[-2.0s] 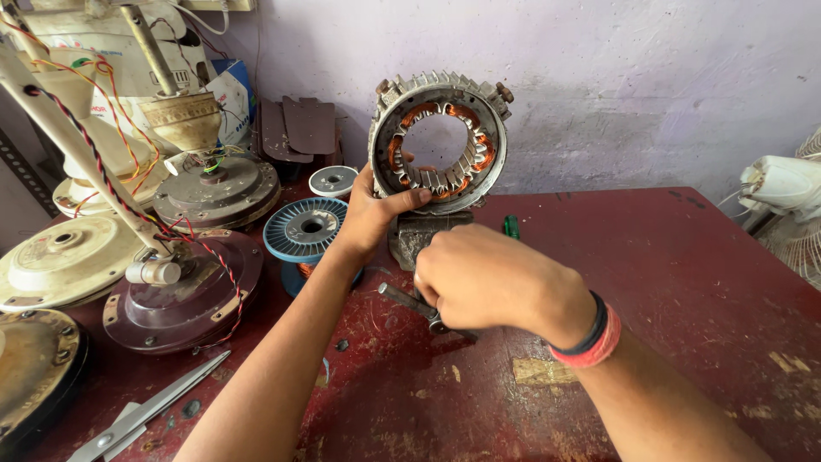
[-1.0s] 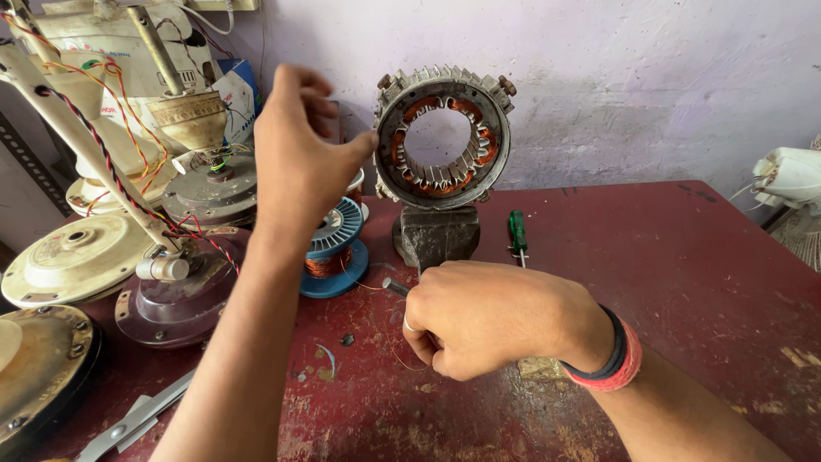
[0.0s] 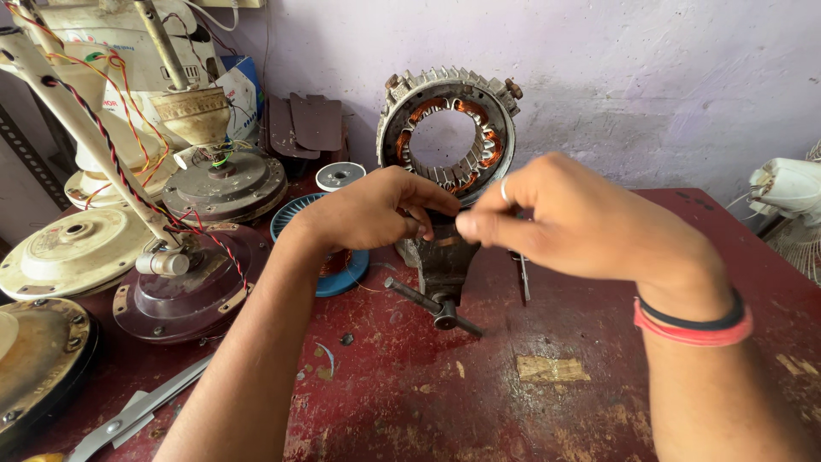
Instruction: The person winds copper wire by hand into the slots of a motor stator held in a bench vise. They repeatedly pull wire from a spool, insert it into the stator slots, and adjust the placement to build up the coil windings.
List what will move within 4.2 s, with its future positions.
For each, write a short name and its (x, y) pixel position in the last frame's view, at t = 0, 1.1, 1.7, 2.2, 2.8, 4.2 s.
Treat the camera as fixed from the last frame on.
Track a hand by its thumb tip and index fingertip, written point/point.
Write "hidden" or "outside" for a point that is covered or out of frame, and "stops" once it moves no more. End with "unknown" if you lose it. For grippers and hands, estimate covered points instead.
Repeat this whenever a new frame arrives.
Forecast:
thin copper wire strand: (439, 236) (442, 194) (456, 192) (448, 198) (451, 255) (447, 221)
left hand: (408, 226)/(456, 205) (436, 175)/(441, 188) (397, 161)/(339, 111) (432, 196)/(412, 157) (431, 192)/(407, 134) (430, 186)/(406, 134)
right hand: (469, 231)/(468, 231) (462, 178)/(446, 139) (480, 185)/(452, 156) (460, 193)/(443, 154) (441, 211)/(442, 202) (485, 170)/(454, 149)

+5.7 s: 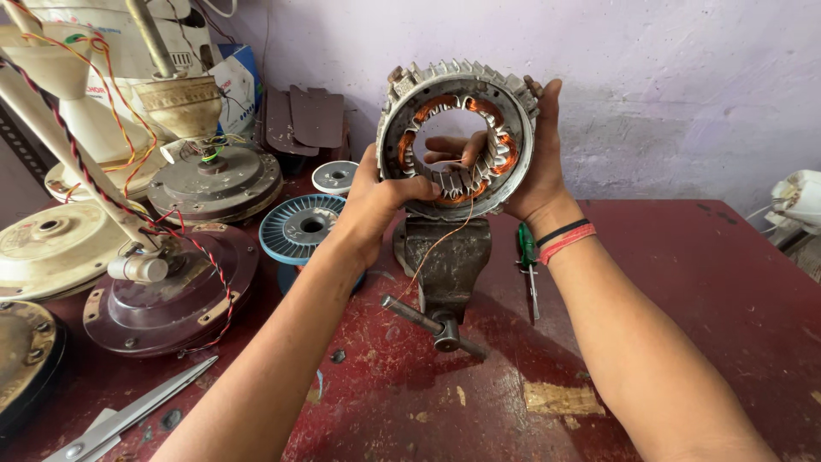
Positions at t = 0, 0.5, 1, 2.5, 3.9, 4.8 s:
thin copper wire strand: (452, 228) (466, 166) (464, 170) (455, 222) (452, 232) (469, 260)
left hand: (433, 190)/(414, 142) (429, 168)/(408, 152) (428, 167)/(406, 154) (406, 162)/(381, 106) (431, 193)/(408, 140) (432, 196)/(417, 149)
right hand: (569, 85)/(456, 97) (564, 87)/(454, 92) (564, 86)/(449, 100) (735, 54)/(683, 119) (488, 194)/(499, 181) (451, 188)/(453, 180)

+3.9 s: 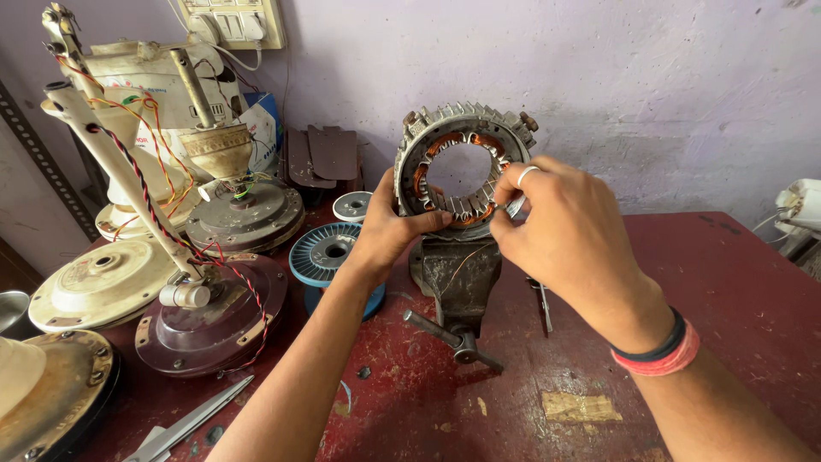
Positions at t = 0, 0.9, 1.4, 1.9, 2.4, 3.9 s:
thin copper wire strand: (470, 254) (486, 278) (474, 270) (473, 223) (460, 268) (480, 238)
left hand: (448, 220)/(424, 174) (449, 223)/(434, 182) (449, 221)/(430, 175) (449, 222)/(430, 170) (444, 221)/(430, 156) (454, 231)/(439, 172)
right hand: (500, 219)/(508, 207) (466, 215)/(468, 208) (465, 204)/(463, 197) (476, 224)/(470, 198) (471, 227)/(465, 197) (542, 158)/(532, 157)

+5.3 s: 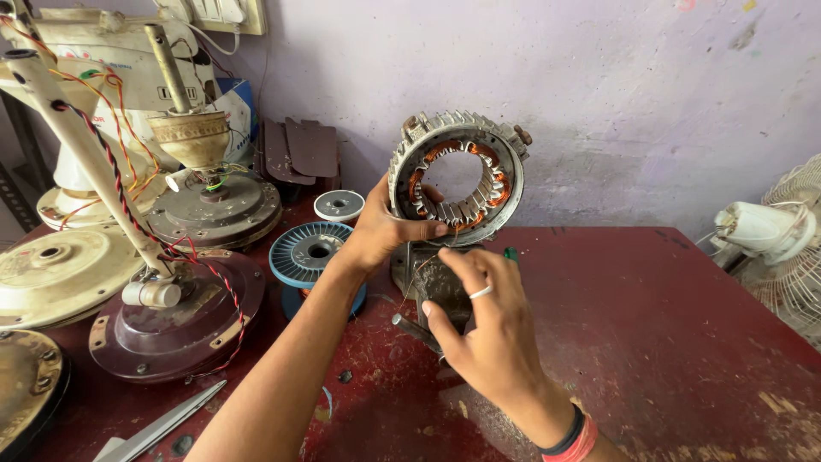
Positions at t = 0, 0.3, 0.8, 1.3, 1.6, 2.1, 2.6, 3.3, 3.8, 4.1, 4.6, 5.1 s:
thin copper wire strand: (423, 267) (427, 264) (468, 262) (447, 249) (452, 254) (458, 260) (459, 267) (460, 275) (467, 252) stops
right hand: (429, 304)/(448, 252) (425, 301)/(441, 245) (484, 259)/(503, 226) (433, 264)/(462, 218) (450, 276)/(465, 226) (464, 263)/(469, 242) (466, 264)/(467, 264) (467, 280)/(470, 283) (470, 213)/(491, 167) (458, 222)/(463, 186) (487, 215)/(472, 178) (521, 198)/(472, 184)

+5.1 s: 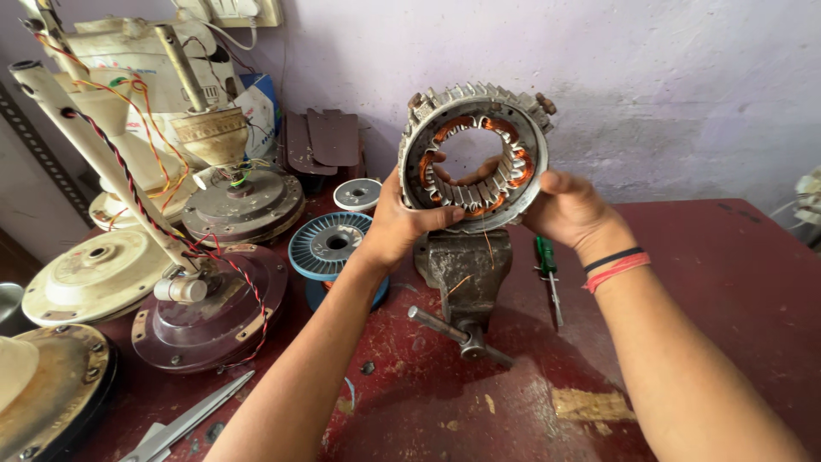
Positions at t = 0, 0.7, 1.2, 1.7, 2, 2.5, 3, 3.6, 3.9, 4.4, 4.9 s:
thin copper wire strand: (486, 244) (489, 245) (482, 244) (484, 243) (487, 242) (490, 244) (459, 247) (461, 245) (468, 250) (455, 273) (491, 226)
right hand: (543, 179)/(490, 166) (545, 168)/(485, 162) (570, 166)/(473, 174) (566, 162)/(470, 175) (565, 159)/(469, 172) (561, 171)/(488, 169) (542, 168)/(570, 119) (484, 237)/(499, 243) (486, 247)/(501, 252) (468, 280)/(487, 289) (542, 142)/(547, 130)

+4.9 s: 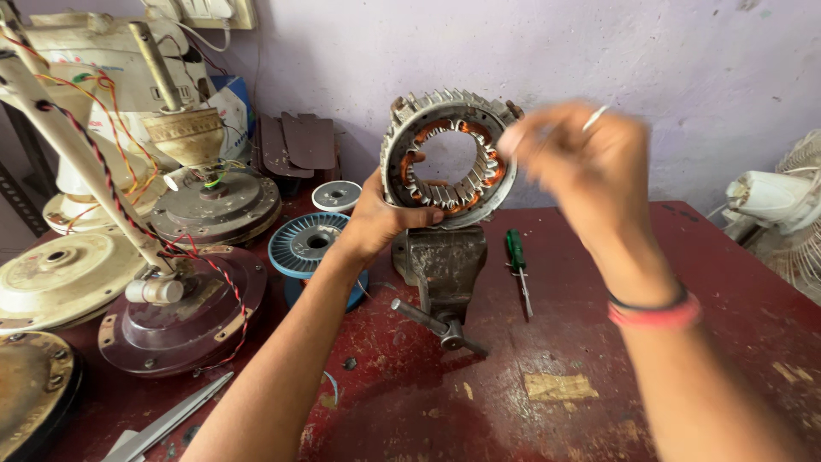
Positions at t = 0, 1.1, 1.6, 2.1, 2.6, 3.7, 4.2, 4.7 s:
thin copper wire strand: (468, 221) (451, 221) (466, 228) (464, 247) (479, 242) (460, 259) (454, 246) (450, 231)
right hand: (514, 142)/(518, 132) (457, 214)/(468, 164) (526, 171)/(547, 144) (459, 272)/(459, 265) (493, 298)/(491, 294) (468, 193)/(472, 158) (460, 212)/(466, 169) (456, 216)/(459, 188)

